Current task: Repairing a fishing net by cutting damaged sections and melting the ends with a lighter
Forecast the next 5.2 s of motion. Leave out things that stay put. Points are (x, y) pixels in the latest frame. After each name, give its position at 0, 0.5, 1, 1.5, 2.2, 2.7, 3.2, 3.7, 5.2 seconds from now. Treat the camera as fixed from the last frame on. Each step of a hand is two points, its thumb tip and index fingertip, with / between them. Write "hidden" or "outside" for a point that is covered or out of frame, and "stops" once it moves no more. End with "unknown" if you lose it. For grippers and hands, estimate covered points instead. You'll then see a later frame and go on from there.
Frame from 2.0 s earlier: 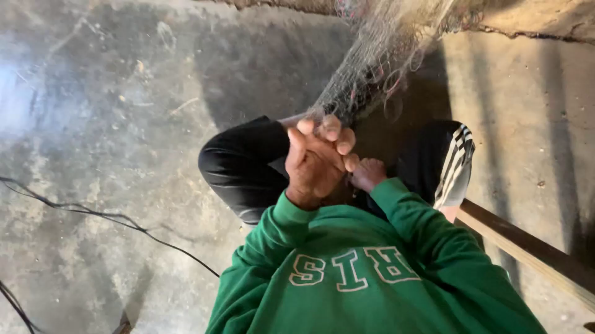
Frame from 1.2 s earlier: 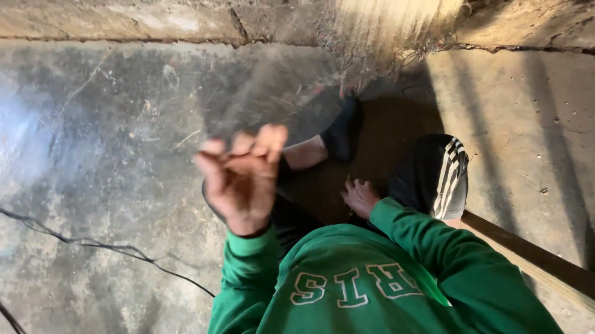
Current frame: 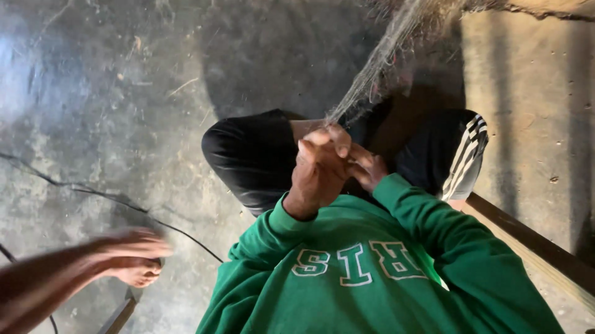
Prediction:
fishing net: (390, 51) (385, 43) (393, 49) (403, 52) (407, 62) (407, 59) (409, 58) (407, 58) (416, 56)
blue-handled scissors: hidden (353, 185) (371, 195) (399, 143) (406, 165) (406, 164) (406, 162) (411, 163) (409, 155)
left hand: (301, 143)/(330, 135) (303, 137)/(327, 135) (299, 126)/(320, 125) (318, 136)/(340, 135) (311, 123)/(335, 122) (314, 122)/(340, 124) (320, 128)/(346, 128) (316, 136)/(338, 135) (320, 135)/(348, 132)
right hand: (345, 154)/(344, 150) (359, 185)/(347, 174) (355, 202)/(360, 204) (375, 137)/(365, 129) (382, 158)/(385, 156) (383, 153)/(386, 156) (379, 153)/(385, 154) (381, 147)/(385, 148) (375, 142)/(373, 140)

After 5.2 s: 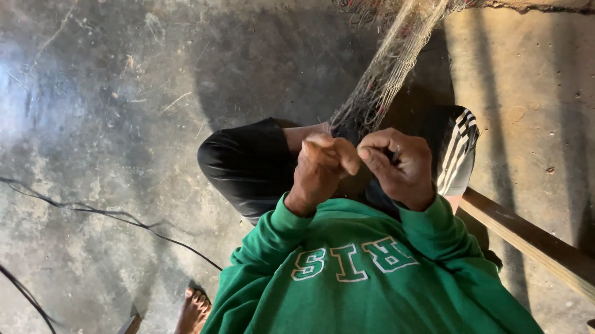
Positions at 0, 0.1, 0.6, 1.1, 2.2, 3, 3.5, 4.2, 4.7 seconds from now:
fishing net: (392, 63) (388, 62) (374, 54) (381, 59) (381, 61) (385, 58) (381, 57) (385, 58) (388, 59)
blue-handled scissors: (394, 159) (398, 165) hidden hidden (376, 190) (373, 185) (400, 192) (406, 176) (405, 172)
left hand: (309, 144)/(335, 140) (300, 141)/(326, 134) (291, 132)/(306, 127) (287, 140)/(309, 133) (290, 145)/(310, 139) (291, 146)/(312, 143) (288, 152)/(306, 141) (291, 154)/(311, 144) (294, 156)/(314, 147)
right hand: (360, 148)/(358, 147) (364, 155)/(359, 152) (354, 205)/(354, 210) (396, 234)/(367, 218) (390, 221)/(365, 200) (382, 211)/(364, 190) (413, 217)/(395, 181) (439, 192)/(408, 168) (445, 202)/(412, 156)

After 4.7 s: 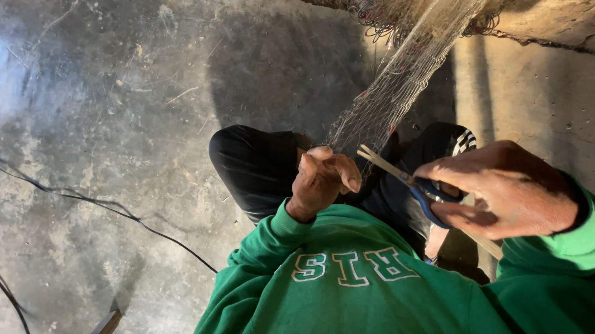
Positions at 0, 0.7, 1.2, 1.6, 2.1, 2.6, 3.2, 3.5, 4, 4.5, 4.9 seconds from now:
blue-handled scissors: (414, 183) (414, 187) (413, 185) (409, 188) (415, 191) (420, 196) (412, 190) stops
right hand: (451, 215)/(423, 168) (438, 216)/(420, 180) (437, 213)/(417, 177) (451, 229)/(431, 173) (468, 227)/(437, 192) (449, 242)/(428, 185) (434, 209)/(427, 185) (427, 208)/(429, 189) (453, 203)/(440, 193) (432, 201)/(436, 194) (422, 201)/(442, 201)

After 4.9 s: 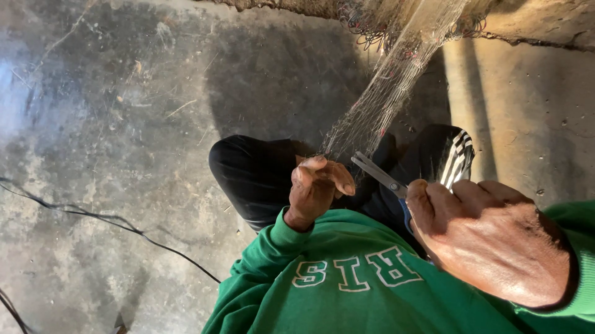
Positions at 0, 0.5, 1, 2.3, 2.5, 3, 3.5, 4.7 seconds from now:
blue-handled scissors: (401, 191) (402, 188) (415, 195) (384, 181) (387, 181) (387, 181) (401, 190) (388, 185)
left hand: (301, 175)/(324, 160) (301, 174)/(324, 161) (298, 162)/(320, 155) (298, 156)/(319, 149) (298, 159)/(318, 152) (298, 158)/(319, 151) (295, 166)/(315, 150) (300, 177)/(324, 160)
right hand: (411, 201)/(430, 200) (417, 203)/(428, 191) (485, 219)/(433, 182) (411, 203)/(385, 193) (416, 201)/(388, 195) (414, 199)/(387, 194) (438, 221)/(392, 210) (414, 203)/(381, 197)

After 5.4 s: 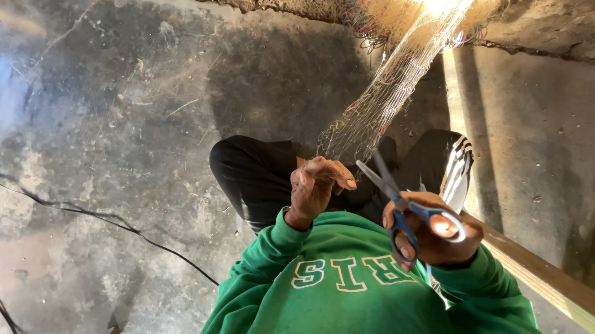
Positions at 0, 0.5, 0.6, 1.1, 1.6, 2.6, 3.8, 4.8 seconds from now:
blue-handled scissors: (402, 202) (383, 197) (383, 197) (391, 202) (368, 208) (412, 216) (392, 156) (378, 156)
left hand: (299, 175)/(322, 157) (300, 175)/(326, 163) (300, 175)/(325, 161) (297, 168)/(319, 151) (303, 170)/(325, 155) (308, 161)/(331, 157) (320, 147)/(336, 144) (330, 156)/(336, 155)
right hand: (471, 234)/(391, 221) (410, 214)/(376, 215) (410, 213)/(375, 215) (414, 223)/(381, 221) (388, 227)/(363, 229) (428, 236)/(396, 210) (361, 171)/(361, 171) (346, 173)/(346, 174)

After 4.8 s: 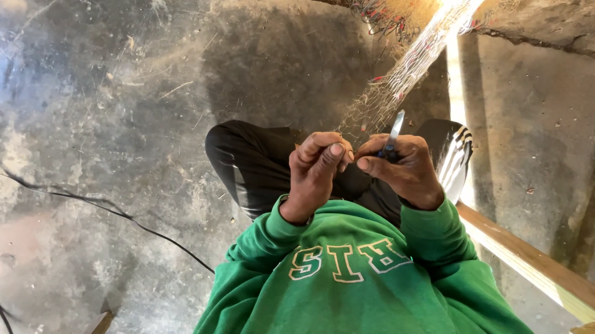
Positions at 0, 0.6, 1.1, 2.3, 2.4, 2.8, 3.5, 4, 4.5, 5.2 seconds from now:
fishing net: (409, 67) (414, 69) (408, 65) (396, 64) (399, 62) (409, 63) (403, 68) stops
blue-handled scissors: (390, 145) (392, 139) (384, 141) (410, 148) (386, 149) (391, 141) (385, 158) (388, 160) (386, 160) (374, 247)
left hand: (339, 143)/(345, 143) (349, 158)/(349, 162) (324, 140)/(328, 144) (338, 153)/(320, 131) (338, 156)/(320, 133) (343, 157)/(324, 131) (341, 153)/(322, 125) (332, 146)/(315, 132) (336, 153)/(318, 133) (330, 148)/(315, 128)
right hand: (356, 162)/(356, 162) (366, 159)/(362, 153) (354, 154)/(356, 150) (383, 148)/(378, 152) (360, 151)/(358, 157) (358, 144)/(356, 144) (350, 161)/(353, 159) (351, 162)/(354, 160) (353, 162)/(353, 160) (375, 259)/(353, 245)

